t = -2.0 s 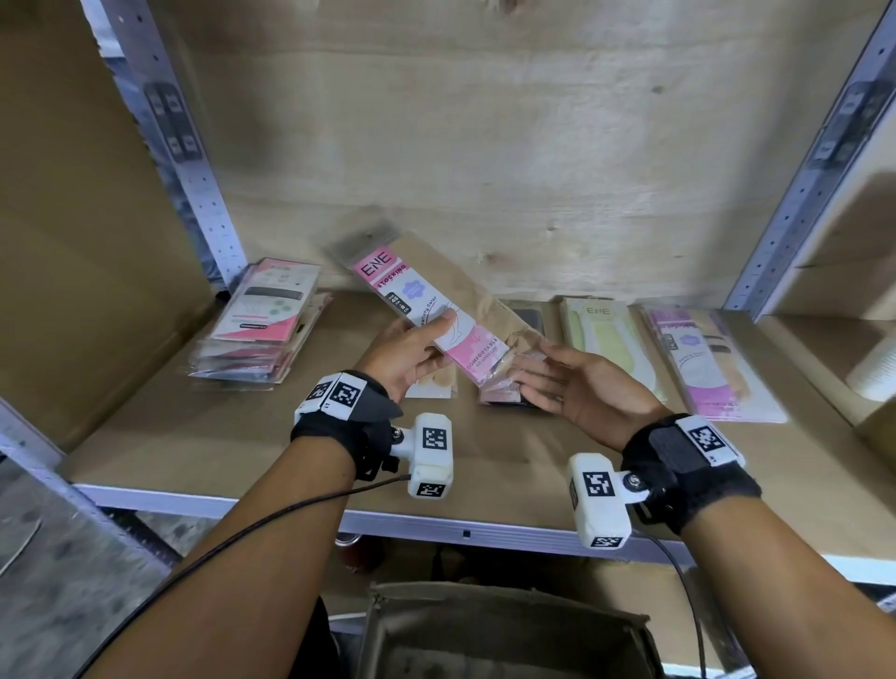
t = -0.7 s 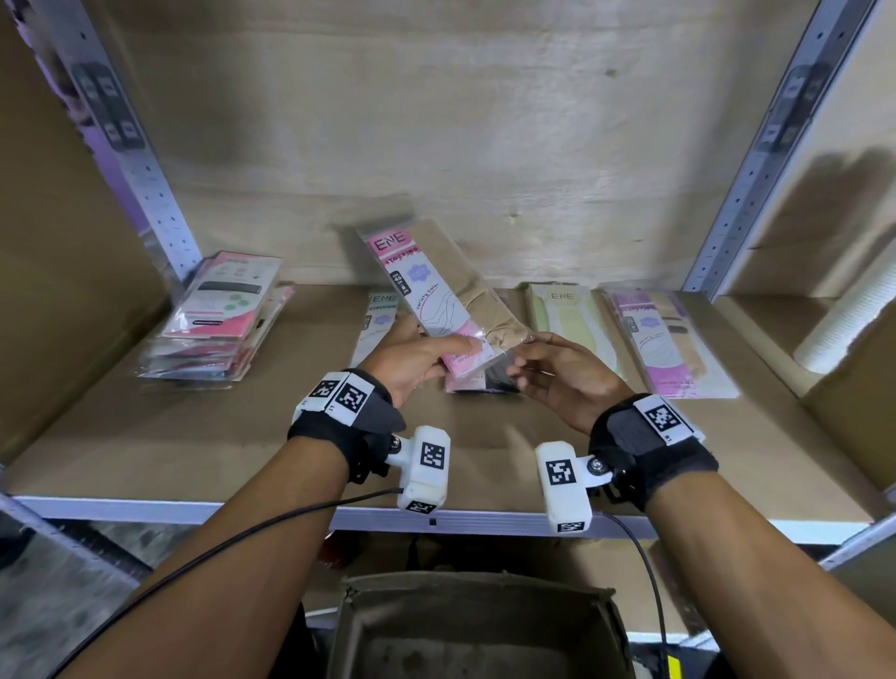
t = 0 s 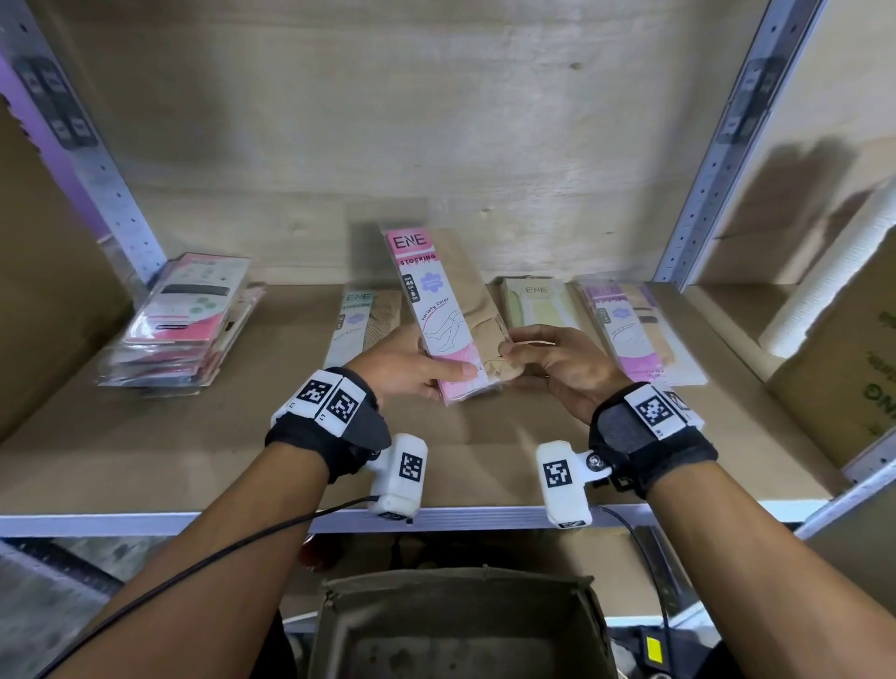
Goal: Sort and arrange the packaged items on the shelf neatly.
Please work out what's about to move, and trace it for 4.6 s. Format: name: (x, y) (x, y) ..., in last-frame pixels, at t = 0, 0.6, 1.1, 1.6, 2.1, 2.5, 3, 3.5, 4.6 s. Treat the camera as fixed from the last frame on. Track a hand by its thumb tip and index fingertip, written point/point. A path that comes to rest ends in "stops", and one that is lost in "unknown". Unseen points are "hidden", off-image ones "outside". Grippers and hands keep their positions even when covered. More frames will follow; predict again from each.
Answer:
pink-label beige stocking packet: (451, 309) (506, 307) (493, 316) (440, 320) (445, 321) (449, 299) (416, 329) (354, 339) (349, 334)
teal-label beige stocking packet: (363, 329) (363, 329) (363, 329) (363, 329) (363, 329) (365, 333) (297, 343) (262, 330) (262, 330)
left hand: (474, 372)/(471, 342) (498, 366)/(481, 343) (482, 368)/(469, 350) (427, 370)/(420, 355) (421, 369)/(420, 350) (378, 357)/(341, 347) (313, 389)/(273, 324) (335, 361)/(314, 372) (324, 401)/(330, 343)
right hand: (501, 353)/(503, 339) (529, 351)/(540, 344) (526, 361)/(530, 351) (474, 367)/(479, 339) (473, 364)/(483, 341) (480, 347)/(490, 324) (447, 363)/(456, 343) (378, 367)/(399, 343) (366, 377)/(376, 342)

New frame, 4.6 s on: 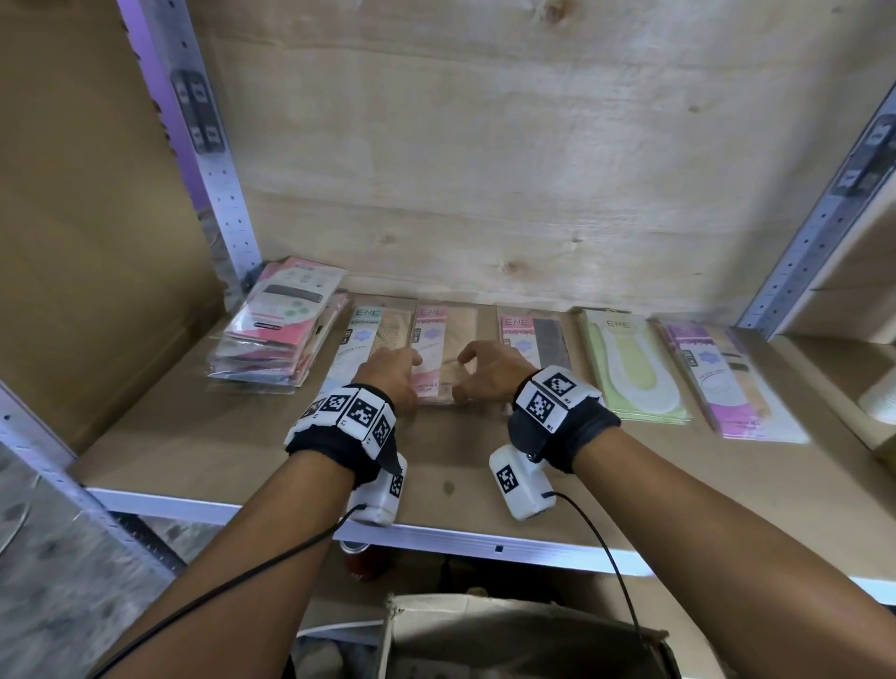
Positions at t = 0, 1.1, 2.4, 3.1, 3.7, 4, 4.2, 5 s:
pink-label beige stocking packet: (442, 351) (443, 339) (453, 330) (446, 345) stops
teal-label beige stocking packet: (365, 349) (365, 349) (365, 349) (365, 349) (369, 345) (365, 348) (362, 338) (674, 336)
left hand: (411, 414)/(417, 357) (422, 393)/(423, 385) (424, 360)/(430, 365) (424, 394)/(405, 380) (351, 365)/(335, 362) (342, 364)/(327, 362) (339, 344)/(319, 343) (639, 370)/(637, 364)
right hand: (454, 395)/(462, 361) (473, 383)/(460, 350) (471, 367)/(460, 350) (461, 390)/(456, 373) (402, 365)/(392, 354) (390, 373)/(382, 355) (406, 368)/(398, 353) (702, 366)/(696, 345)

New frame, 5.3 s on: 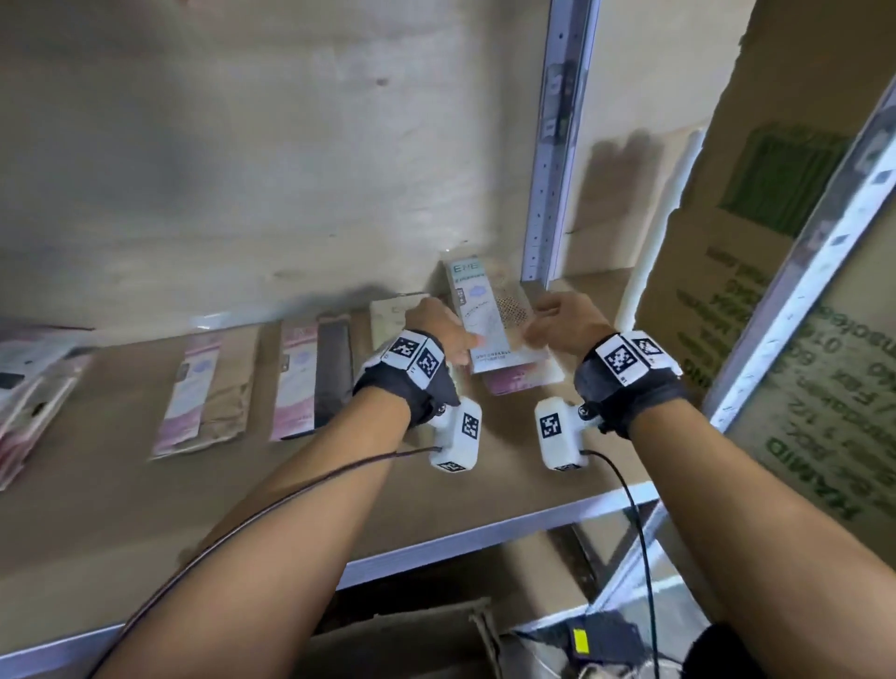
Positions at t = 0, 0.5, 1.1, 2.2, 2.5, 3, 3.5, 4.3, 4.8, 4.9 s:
teal-label beige stocking packet: (493, 311) (499, 327) hidden (507, 331) stops
pink-label beige stocking packet: (20, 367) (20, 367) (20, 367) (5, 393) (89, 386) (210, 362) (265, 379) (232, 370) (288, 354) (288, 359)
left hand: (487, 343)/(463, 334) (501, 358)/(471, 338) (286, 320)/(287, 335) outside outside/(11, 379) (163, 359)/(172, 353) (194, 329)/(212, 333) (138, 361)/(141, 359) (226, 399)/(248, 380) (227, 384)/(248, 383)
right hand: (525, 340)/(527, 316) (539, 350)/(535, 340) (417, 314)/(402, 313) (6, 431)/(40, 403) (99, 402)/(104, 394) (197, 388)/(217, 345) (285, 380)/(279, 355) (306, 362)/(303, 358) (299, 374)/(312, 340) (308, 382)/(311, 341)

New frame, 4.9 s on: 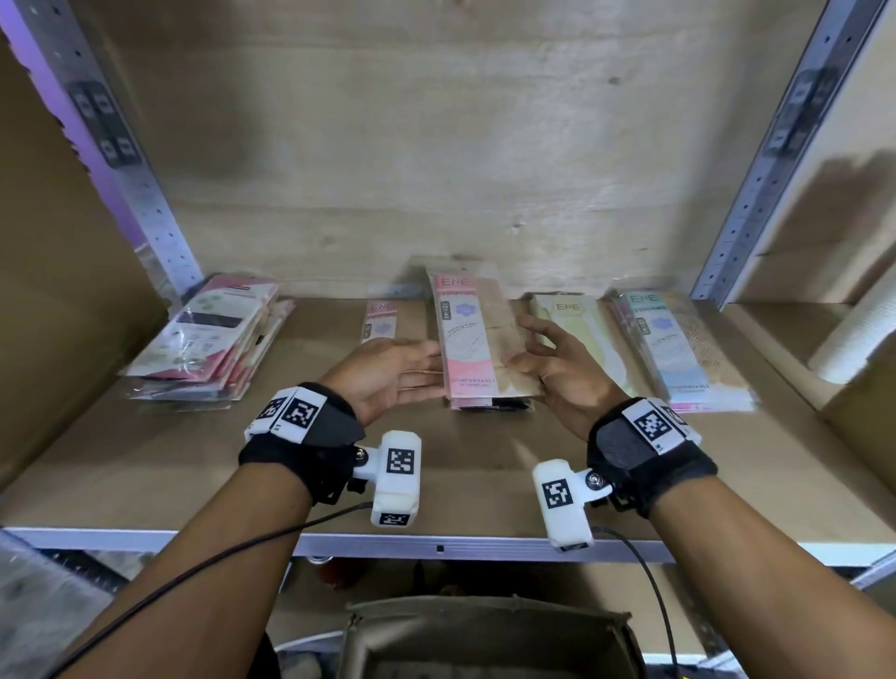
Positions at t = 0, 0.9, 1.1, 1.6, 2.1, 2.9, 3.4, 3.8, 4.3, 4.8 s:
pink-label beige stocking packet: (482, 336) (450, 415) (444, 410) (437, 371) (396, 330) (391, 344) stops
pink-label black stocking packet: (203, 328) (203, 328) (203, 328) (203, 328) (203, 328) (203, 328) (203, 328) (215, 317) (234, 329) (284, 335)
left hand: (435, 348)/(448, 351) (365, 313)/(359, 364) (379, 330)/(369, 355) (320, 306)/(366, 351) (376, 369)/(378, 366) (373, 374)/(362, 367) (284, 313)/(286, 313) (195, 337)/(187, 335) (181, 360)/(197, 372) (228, 303)/(229, 336)
right hand: (506, 361)/(513, 322) (496, 406)/(478, 379) (496, 405)/(480, 385) (491, 371)/(477, 360) (428, 356)/(431, 344) (408, 369)/(427, 346) (391, 329)/(404, 316) (312, 334)/(303, 334) (252, 351)/(256, 345) (309, 333)/(300, 329)

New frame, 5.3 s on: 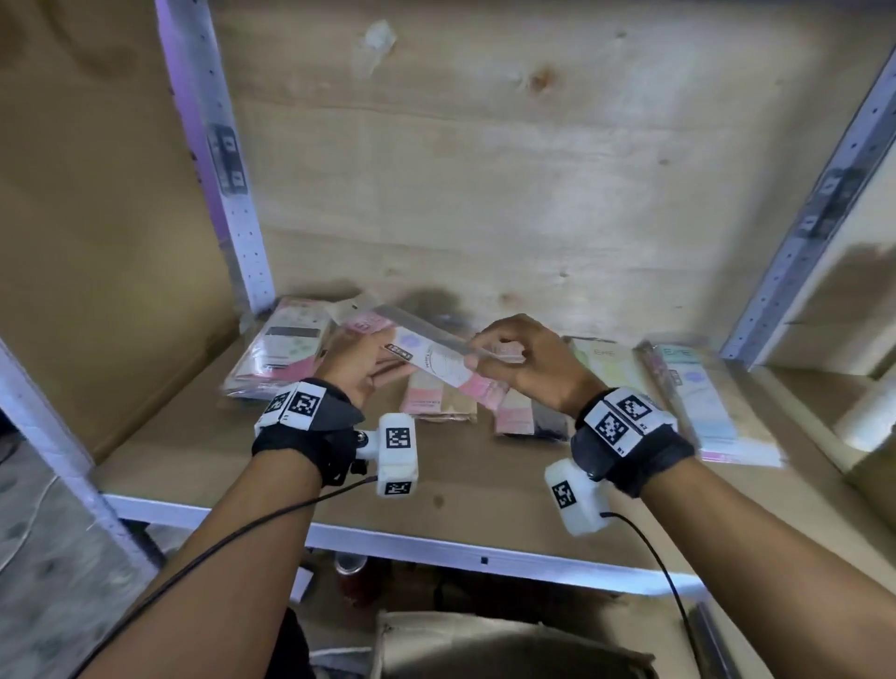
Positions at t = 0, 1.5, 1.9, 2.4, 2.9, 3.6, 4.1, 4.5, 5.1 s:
pink-label black stocking packet: (431, 351) (535, 382) (544, 354) (530, 380) (532, 383) (527, 375) stops
pink-label beige stocking packet: (284, 344) (284, 344) (284, 344) (284, 344) (284, 344) (284, 344) (296, 337) (298, 337) (373, 341)
left hand: (395, 333)/(401, 334) (431, 313)/(457, 345) (528, 385)/(525, 376) (505, 395)/(497, 386) (509, 404)/(500, 392) (459, 350)/(460, 354) (279, 341)/(276, 331) (261, 365)/(266, 375) (325, 360)/(321, 330)
right hand: (469, 364)/(468, 350) (588, 406)/(569, 379) (575, 381)/(582, 368) (554, 408)/(568, 386) (558, 416)/(564, 410) (539, 390)/(547, 373) (374, 366)/(370, 365) (302, 369)/(312, 359) (410, 330)/(400, 328)

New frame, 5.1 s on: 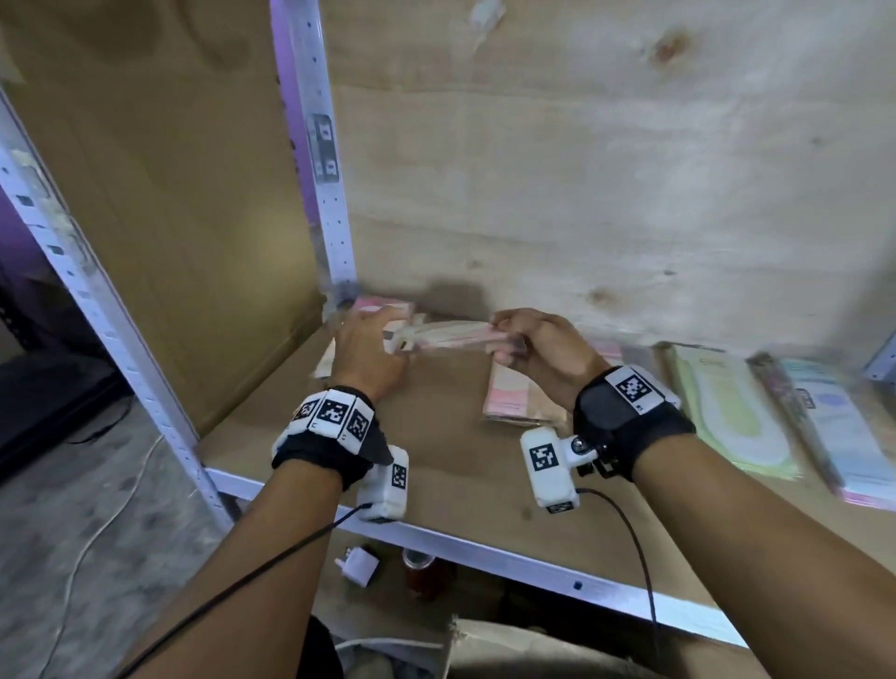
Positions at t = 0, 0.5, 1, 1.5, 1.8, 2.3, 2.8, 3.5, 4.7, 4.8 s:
pink-label beige stocking packet: (451, 336) (608, 339) (616, 398) (612, 440) (611, 440) (594, 428) (537, 340) (524, 363) (522, 347) (522, 347)
left hand: (409, 353)/(405, 322) (585, 327)/(580, 331) (570, 315)/(544, 313) (531, 331)/(528, 369) (530, 328)/(517, 375) (500, 326)/(504, 373) (515, 357)/(511, 366) (504, 398)/(499, 389) (352, 347)/(338, 352) (352, 353)/(341, 363)
right hand: (499, 327)/(490, 325) (677, 320)/(659, 321) (662, 416)/(642, 397) (682, 445)/(666, 429) (686, 446)/(672, 437) (660, 430)/(650, 430) (570, 368)/(570, 358) (542, 392)/(566, 371) (434, 365)/(430, 359) (414, 364)/(411, 361)

